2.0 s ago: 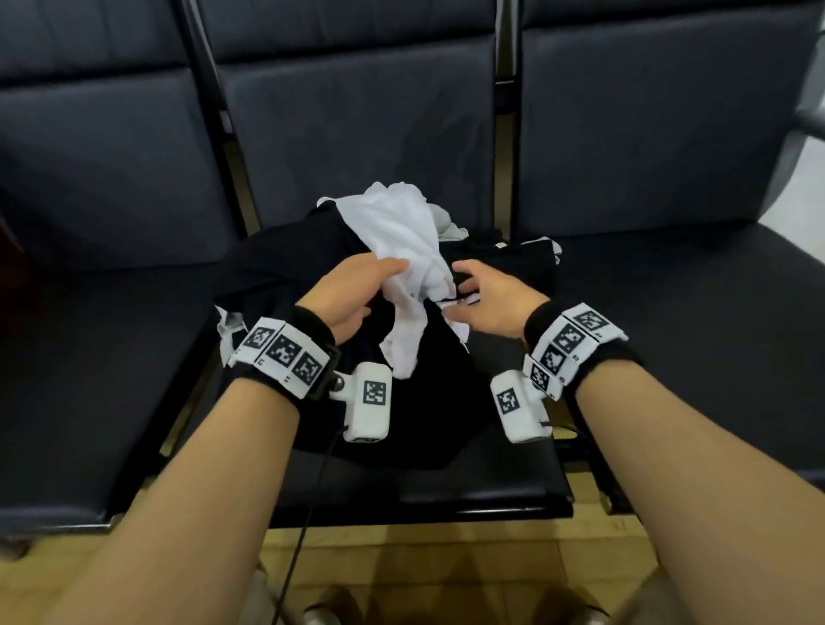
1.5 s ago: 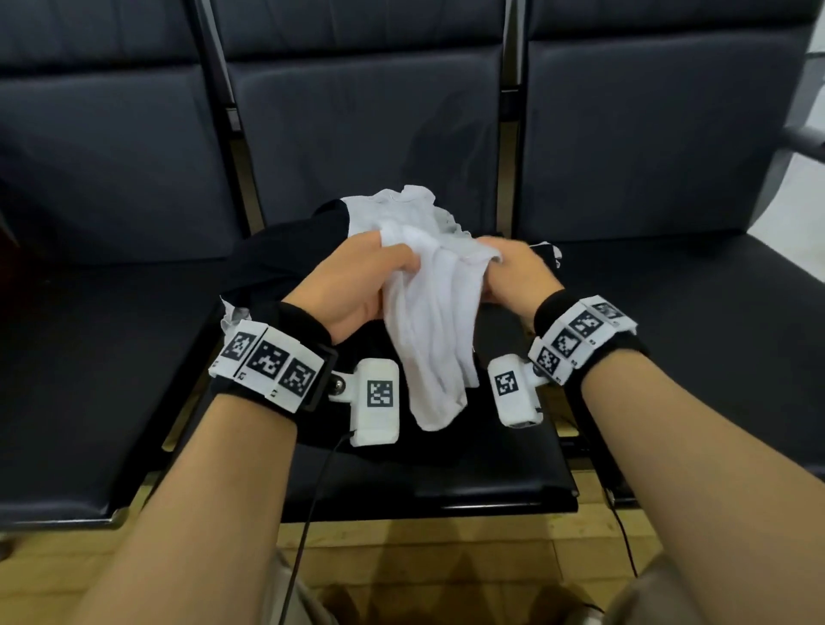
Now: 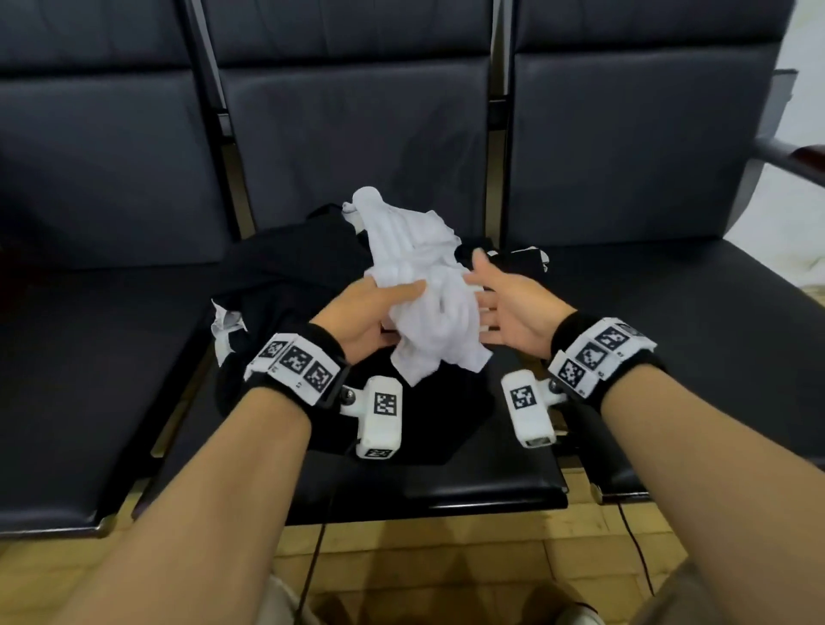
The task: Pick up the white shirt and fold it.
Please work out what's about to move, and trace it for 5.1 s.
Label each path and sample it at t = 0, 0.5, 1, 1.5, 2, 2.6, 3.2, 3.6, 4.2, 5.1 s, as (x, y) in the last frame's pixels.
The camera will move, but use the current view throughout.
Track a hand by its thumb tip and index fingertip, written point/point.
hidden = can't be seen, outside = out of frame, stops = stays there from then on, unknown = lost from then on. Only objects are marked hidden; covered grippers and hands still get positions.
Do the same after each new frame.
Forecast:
white sleeveless shirt: (425, 286) (439, 314) (487, 192) outside hidden hidden (418, 132) (314, 246) (201, 268) (498, 304)
left hand: (426, 285)/(432, 282) (393, 224)/(404, 218) (239, 99)/(261, 47) unknown
right hand: (471, 258)/(450, 292) (469, 228)/(466, 230) (656, 73)/(632, 10) unknown

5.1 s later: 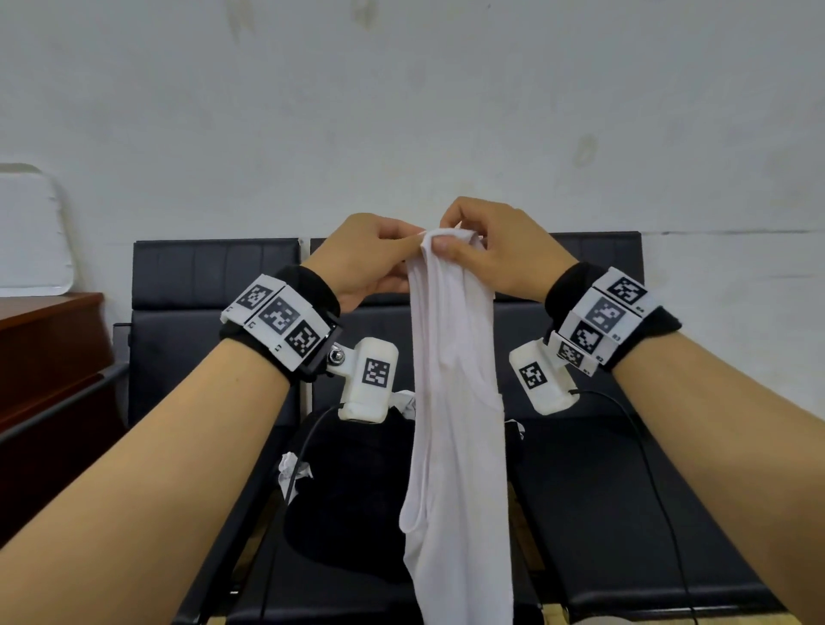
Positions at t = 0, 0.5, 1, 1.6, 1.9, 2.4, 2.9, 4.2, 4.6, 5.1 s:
white sleeveless shirt: (459, 445) (442, 447) (468, 438) (473, 439) (469, 441) (450, 443) (476, 483) (434, 449) (430, 459) (441, 402)
left hand: (432, 237)/(436, 245) (430, 259)/(418, 258) (446, 422)/(442, 419) (453, 473)/(431, 470) (411, 488)/(409, 482) (425, 450)/(450, 445) (432, 396)/(450, 384) (396, 344)/(403, 330) (382, 340)/(401, 339) (349, 337)/(371, 339)
right hand: (434, 239)/(445, 238) (443, 244)/(453, 255) (458, 224)/(467, 236) (469, 225)/(476, 237) (481, 220)/(489, 234) (525, 220)/(543, 250) (513, 347)/(523, 364) (489, 339)/(457, 357) (488, 347)/(478, 325) (487, 316)/(485, 314)

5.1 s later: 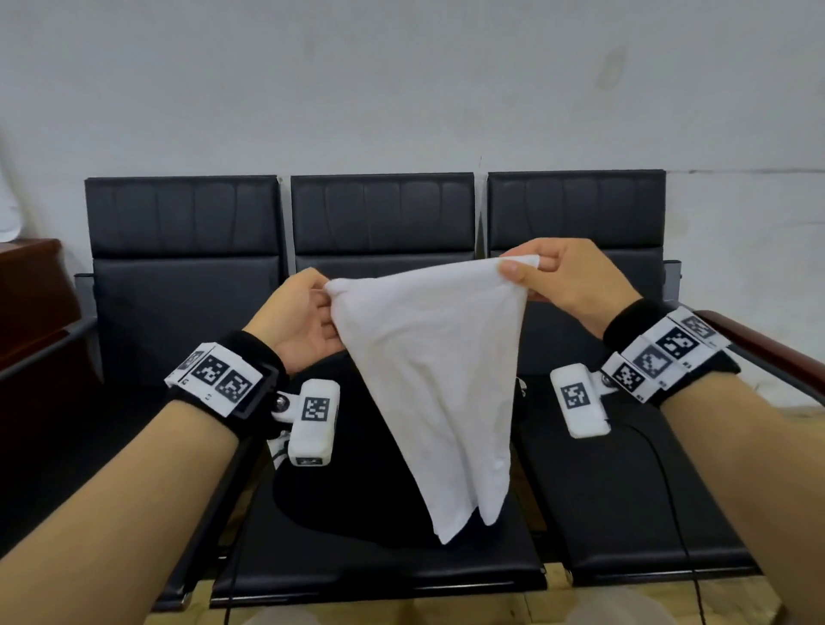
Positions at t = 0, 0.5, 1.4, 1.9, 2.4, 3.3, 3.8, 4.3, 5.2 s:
white sleeveless shirt: (445, 367) (492, 396) (453, 391) (438, 305) (443, 448) (443, 524) (442, 487) (426, 437) (184, 555)
left hand: (333, 291)/(361, 292) (455, 363)/(440, 356) (396, 306)/(401, 297) (385, 221)/(385, 226) (395, 388)/(392, 405) (426, 461)/(420, 464) (413, 441)/(419, 439) (397, 416)/(420, 428) (126, 581)/(122, 539)
right hand: (502, 265)/(499, 262) (480, 271)/(476, 263) (499, 297)/(487, 286) (512, 218)/(512, 229) (504, 393)/(505, 405) (472, 467)/(484, 487) (472, 427)/(471, 420) (429, 370)/(426, 370) (219, 484)/(195, 489)

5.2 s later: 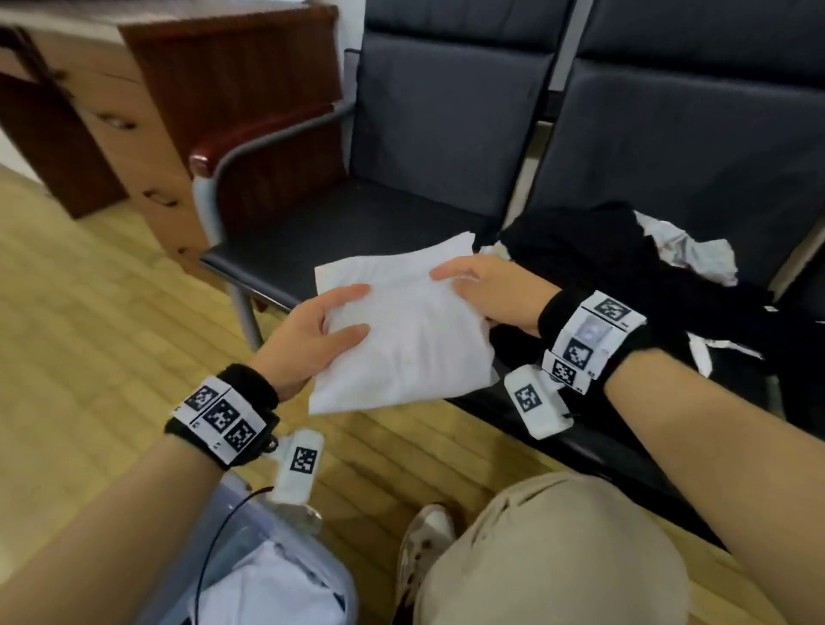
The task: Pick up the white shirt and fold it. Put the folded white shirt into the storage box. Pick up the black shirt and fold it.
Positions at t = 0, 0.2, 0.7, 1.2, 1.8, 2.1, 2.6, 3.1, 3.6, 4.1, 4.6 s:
white sleeveless shirt: (406, 329) (325, 373) (215, 520) (210, 597) outside outside hidden hidden hidden hidden hidden
black shirt: (586, 271) (586, 271) (586, 271) (586, 271) (586, 271) (586, 271) (586, 271) (586, 271) (586, 271) (605, 318) (629, 306)
left hand: (373, 323)/(371, 289) (284, 384)/(282, 341) (156, 573)/(148, 506) outside/(131, 584) (179, 584)/(171, 550) (241, 490)/(242, 471) (439, 335)/(442, 329) (593, 316)/(590, 307) (621, 302)/(613, 290) (603, 309)/(594, 263) (606, 308)/(583, 228)
right hand: (457, 279)/(432, 275) (354, 350)/(349, 309) (245, 506)/(222, 444) (234, 578)/(209, 519) (271, 538)/(276, 529) (292, 445)/(285, 440) (583, 295)/(567, 294) (658, 341)/(680, 322) (636, 340)/(643, 327) (657, 297)/(661, 298) (768, 250)/(736, 232)

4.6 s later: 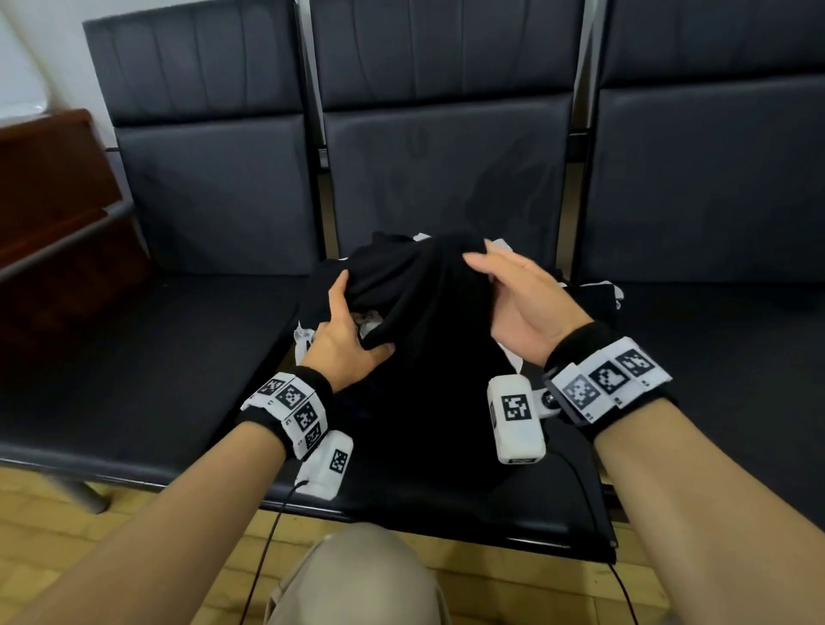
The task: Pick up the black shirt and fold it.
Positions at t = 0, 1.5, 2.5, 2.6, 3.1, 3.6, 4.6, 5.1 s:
black shirt: (419, 335) (546, 311) (501, 348) (502, 342) (512, 358) (504, 356) (512, 378) (478, 350)
left hand: (394, 347)/(346, 275) (496, 307)/(515, 300) (470, 274)/(484, 269) (471, 267)/(481, 264) (475, 271)/(496, 276) (420, 292)/(460, 267) (527, 338)/(524, 282) (418, 253)/(442, 260)
right hand: (463, 262)/(440, 251) (612, 273)/(600, 199) (568, 268)/(537, 271) (578, 268)/(546, 266) (527, 305)/(512, 307) (592, 284)/(567, 282) (524, 305)/(521, 298) (531, 332)/(549, 342)

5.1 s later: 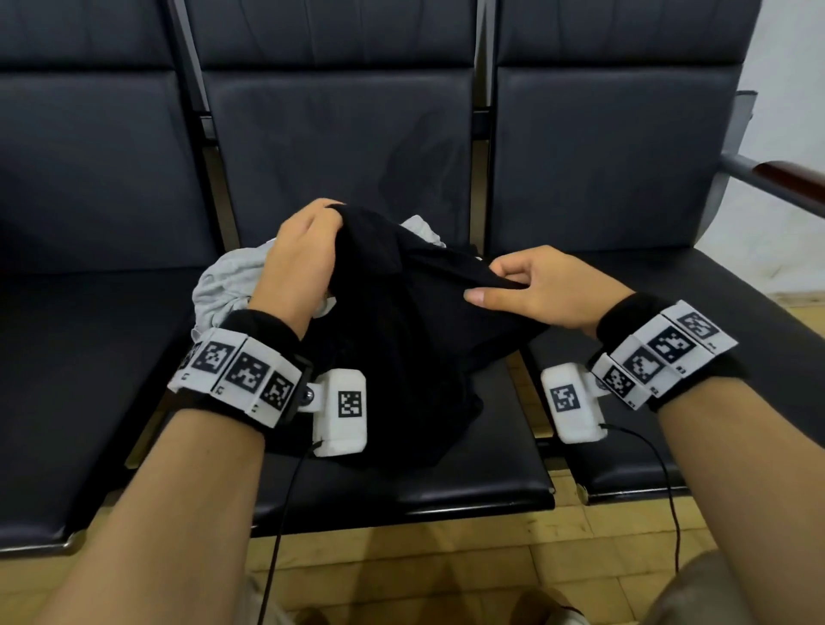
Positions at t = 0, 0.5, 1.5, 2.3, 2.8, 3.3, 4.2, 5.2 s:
black shirt: (406, 329) (407, 324) (402, 323) (430, 399) (415, 338) (494, 274) (453, 419) (462, 425)
left hand: (340, 219)/(366, 226) (343, 201)/(357, 241) (305, 191)/(336, 228) (393, 403)/(389, 380) (354, 206)/(357, 214) outside (296, 164)/(327, 222) (463, 202)/(451, 273)
right hand: (466, 296)/(481, 306) (493, 304)/(464, 234) (518, 243)/(491, 237) (501, 396)/(511, 401) (505, 219)/(483, 227) outside (583, 162)/(547, 171) (479, 209)/(452, 206)

